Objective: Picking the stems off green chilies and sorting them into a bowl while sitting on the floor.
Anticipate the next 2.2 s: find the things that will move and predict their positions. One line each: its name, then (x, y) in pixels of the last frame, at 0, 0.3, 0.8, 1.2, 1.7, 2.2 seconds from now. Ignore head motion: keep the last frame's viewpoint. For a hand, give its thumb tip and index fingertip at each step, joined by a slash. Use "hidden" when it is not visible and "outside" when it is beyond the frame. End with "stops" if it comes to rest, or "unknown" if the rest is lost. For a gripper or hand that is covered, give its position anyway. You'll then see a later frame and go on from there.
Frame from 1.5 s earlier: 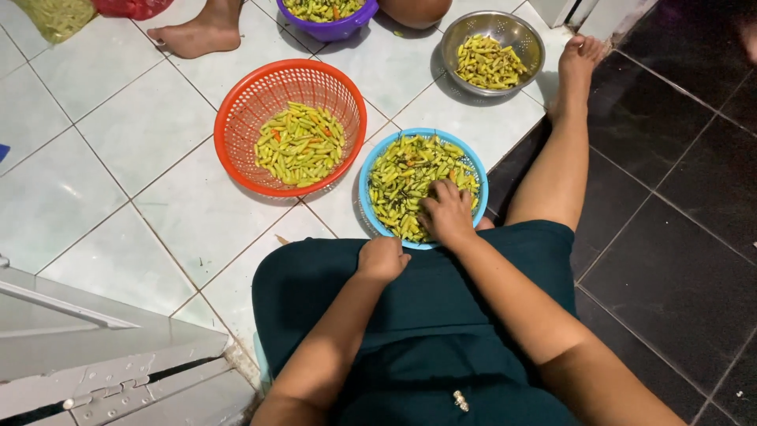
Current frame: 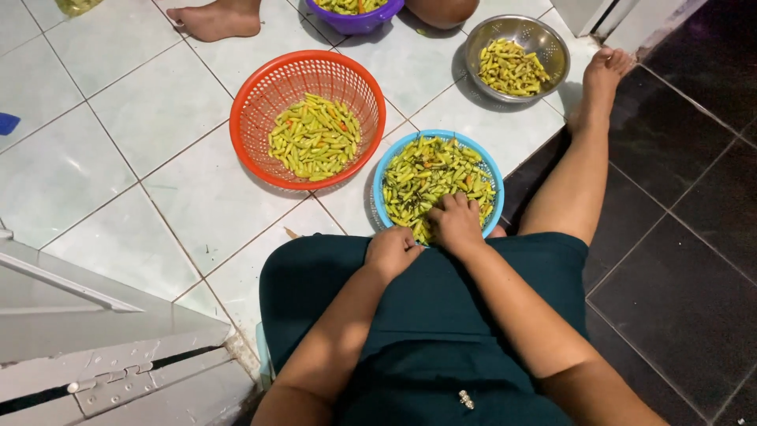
small green chili: hidden hidden (448, 201) (448, 199) (440, 208) (437, 214)
left hand: (421, 248)/(410, 247) (421, 244)/(411, 245) (420, 231)/(413, 229) (449, 208)/(441, 194) (442, 214)/(437, 208) (438, 217)/(434, 215)
right hand: (433, 224)/(434, 220) (438, 224)/(436, 219) (447, 200)/(450, 199) (454, 184)/(459, 194) (440, 204)/(443, 203) (440, 209)/(442, 212)

